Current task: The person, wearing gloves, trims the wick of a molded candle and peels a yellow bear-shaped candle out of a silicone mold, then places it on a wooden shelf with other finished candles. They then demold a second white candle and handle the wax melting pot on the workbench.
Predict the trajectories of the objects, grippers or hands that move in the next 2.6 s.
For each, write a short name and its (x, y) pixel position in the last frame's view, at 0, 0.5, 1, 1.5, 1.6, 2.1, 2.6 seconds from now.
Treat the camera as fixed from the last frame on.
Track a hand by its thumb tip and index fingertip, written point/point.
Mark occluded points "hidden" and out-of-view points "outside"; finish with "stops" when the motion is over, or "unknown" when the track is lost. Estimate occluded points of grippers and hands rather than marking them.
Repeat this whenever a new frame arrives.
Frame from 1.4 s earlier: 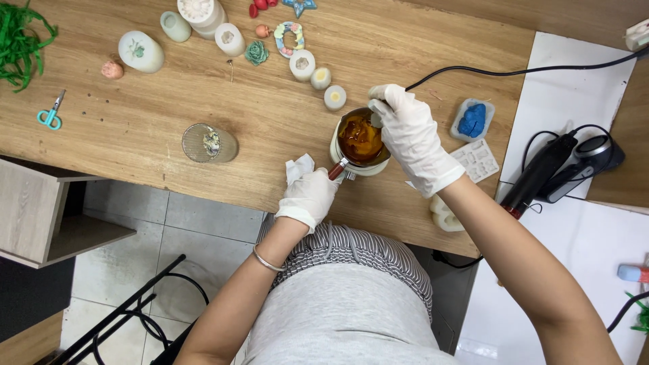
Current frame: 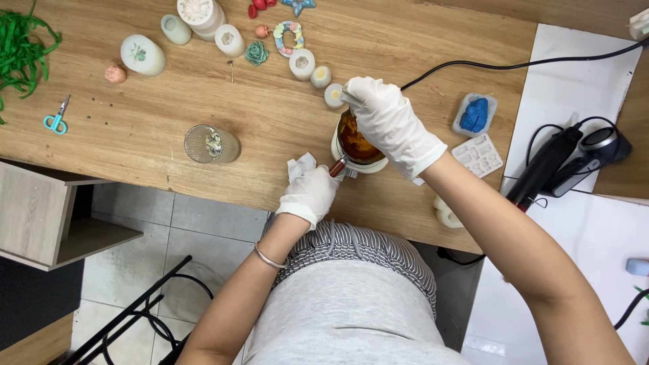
thin metal stirring spoon: hidden (348, 145) (354, 127) (371, 114) (382, 115) (378, 158) (397, 170)
left hand: (338, 177)/(329, 178) (339, 177)/(328, 180) (340, 174)/(326, 181) (336, 176)/(325, 178) (337, 175)/(326, 178) (331, 201)/(349, 178) (284, 224)/(275, 207)
right hand: (346, 95)/(351, 93) (349, 136)/(340, 133) (371, 124)/(364, 126) (390, 102)/(386, 109) (402, 106)/(393, 108) (397, 148)/(392, 149) (441, 177)/(443, 159)

